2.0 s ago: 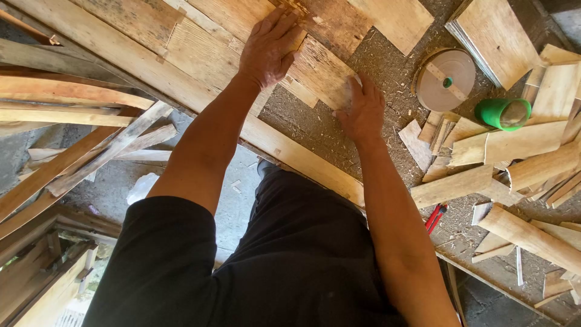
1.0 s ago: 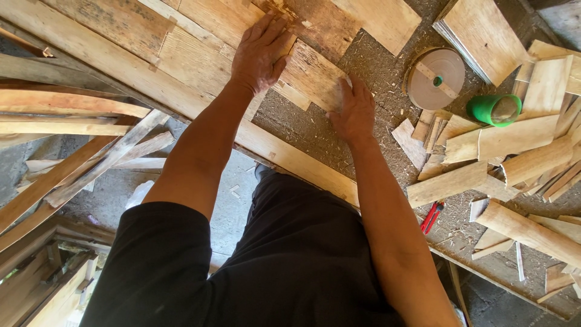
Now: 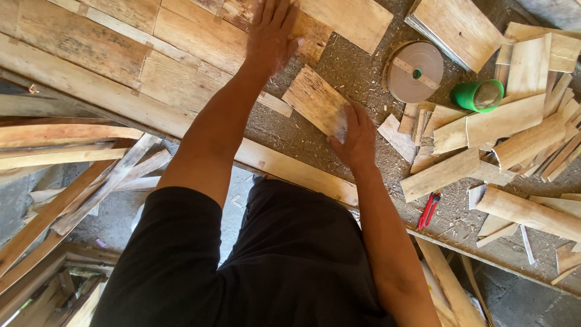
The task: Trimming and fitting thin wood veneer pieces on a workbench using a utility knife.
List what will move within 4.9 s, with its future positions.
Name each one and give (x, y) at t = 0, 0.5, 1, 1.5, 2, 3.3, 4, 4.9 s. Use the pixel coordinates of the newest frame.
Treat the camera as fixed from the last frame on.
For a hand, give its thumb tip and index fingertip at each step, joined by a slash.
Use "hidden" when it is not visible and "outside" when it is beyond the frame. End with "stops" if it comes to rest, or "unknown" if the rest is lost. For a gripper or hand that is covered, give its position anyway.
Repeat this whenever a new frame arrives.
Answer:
rectangular veneer piece with dark stains: (319, 103) (326, 106) (342, 98) (335, 126) (339, 95) (327, 81) stops
left hand: (303, 38)/outside (299, 35)/(292, 1) (328, 125)/(328, 134) (312, 117)/(319, 115) (266, 72)/(271, 68) (261, 78)/(273, 74) (281, 81)/(280, 71) (275, 83)/(276, 78)
right hand: (328, 141)/(347, 105) (334, 142)/(355, 108) (328, 137)/(367, 109) (369, 120)/(386, 103) (370, 114)/(370, 115) (354, 104)/(352, 111) (351, 106)/(352, 116) (352, 108)/(352, 116)

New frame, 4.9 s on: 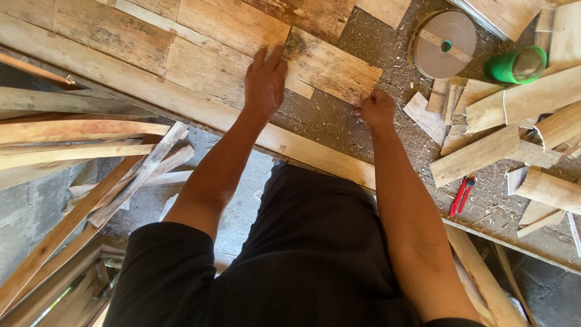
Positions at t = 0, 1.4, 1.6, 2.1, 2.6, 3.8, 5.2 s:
rectangular veneer piece with dark stains: (332, 67) (341, 81) (340, 84) (335, 85) (334, 85) (375, 132) (375, 132)
red utility knife: (462, 195) (462, 198) (467, 199) (462, 196) (469, 170) (332, 69) outside
left hand: (281, 70)/(282, 65) (335, 123)/(325, 88) (333, 130)/(325, 91) (330, 131)/(323, 92) (329, 128)/(330, 81) (285, 24)/outside (324, 27)/outside
right hand: (363, 93)/(364, 101) (436, 201)/(450, 198) (439, 200)/(452, 199) (441, 196)/(450, 200) (448, 165)/(459, 162) (360, 83)/(353, 53) (406, 17)/outside

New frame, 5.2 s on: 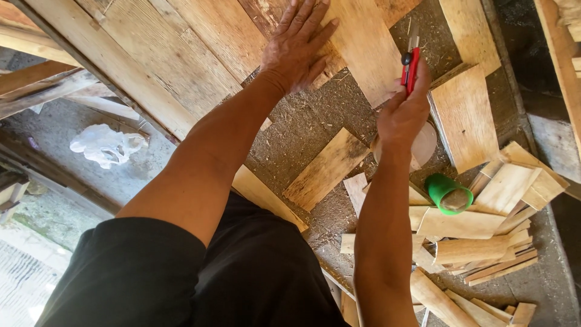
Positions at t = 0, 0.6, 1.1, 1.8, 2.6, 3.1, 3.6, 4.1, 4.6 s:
red utility knife: (410, 69) (350, 58) (340, 40) (333, 37) (336, 42) (339, 50) (344, 49) (346, 57) (348, 64)
left hand: (331, 53)/(338, 15) (342, 57)/outside (342, 58)/outside (319, 39)/(309, 13) (318, 40)/(309, 21) (320, 40)/(318, 0) (317, 41)/outside (323, 43)/(322, 2) (324, 43)/(323, 3)
right hand: (405, 92)/(424, 57) (362, 83)/(359, 51) (354, 73)/(352, 36) (344, 67)/(342, 33) (345, 73)/(345, 38) (346, 81)/(348, 47) (356, 85)/(354, 46) (353, 90)/(355, 53) (359, 97)/(359, 59)

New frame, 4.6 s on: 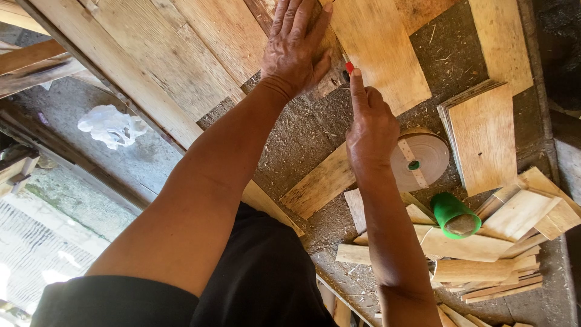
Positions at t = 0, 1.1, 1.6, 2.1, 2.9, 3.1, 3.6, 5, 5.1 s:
red utility knife: (350, 72) (362, 95) (360, 91) (345, 63) (348, 71) (350, 77) (368, 113) (364, 88) (365, 86)
right hand: (360, 107)/(360, 69) (370, 130)/(372, 95) (371, 114)/(371, 91) (358, 95)/(355, 61) (358, 111)/(360, 69) (361, 115)/(360, 76) (366, 155)/(375, 112) (388, 127)/(375, 85) (388, 128)/(378, 85)

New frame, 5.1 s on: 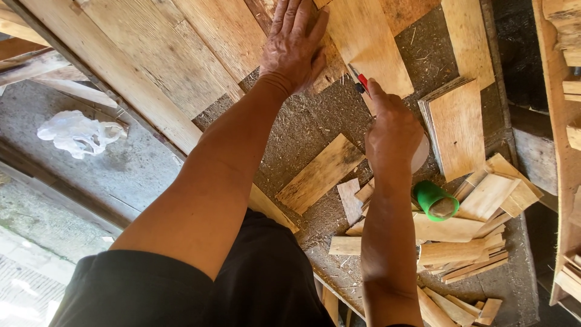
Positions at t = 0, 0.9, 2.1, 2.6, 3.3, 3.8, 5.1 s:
red utility knife: (362, 83) (374, 121) (350, 64) (345, 61) (359, 57) (357, 56) (342, 223)
left hand: (323, 44)/(326, 3) (323, 40)/outside (324, 35)/outside (326, 32)/outside (325, 28)/outside (323, 27)/outside (334, 57)/(350, 12)
right hand: (384, 122)/(375, 81) (388, 128)/(377, 112) (354, 67)/(357, 68) (358, 65)/(357, 64) (354, 63)/(356, 62) (358, 67)/(359, 68) (334, 216)/(338, 214)

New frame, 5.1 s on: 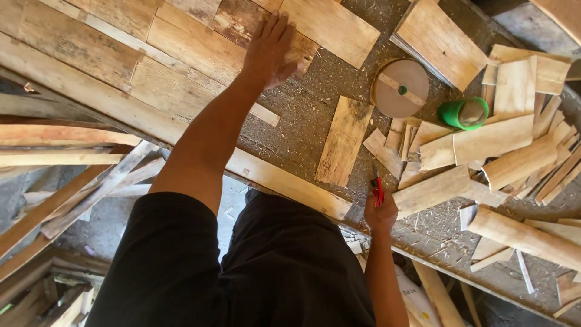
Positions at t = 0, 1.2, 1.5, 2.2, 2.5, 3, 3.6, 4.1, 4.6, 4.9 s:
rectangular veneer piece with dark stains: (345, 141) (345, 141) (345, 141) (345, 141) (351, 131) (366, 126) (307, 117) (303, 97) stops
red utility knife: (379, 190) (375, 189) (374, 190) (386, 188) (387, 210) stops
left hand: (297, 58)/(291, 20) (293, 76)/(289, 24) (294, 72)/(287, 42) (316, 96)/(302, 60) (326, 113)/(316, 79) (315, 127)/(318, 113) (287, 104)/(285, 110) (249, 88)/(251, 86) (256, 97)/(260, 92) (264, 100)/(260, 95)
right hand: (371, 192)/(375, 189) (370, 189)/(374, 192) (372, 191)/(378, 188) (367, 190)/(389, 183) (323, 163)/(362, 144) (348, 158)/(374, 147) (317, 160)/(335, 126) (325, 133)/(334, 97) (324, 129)/(330, 91) (324, 130)/(327, 93)

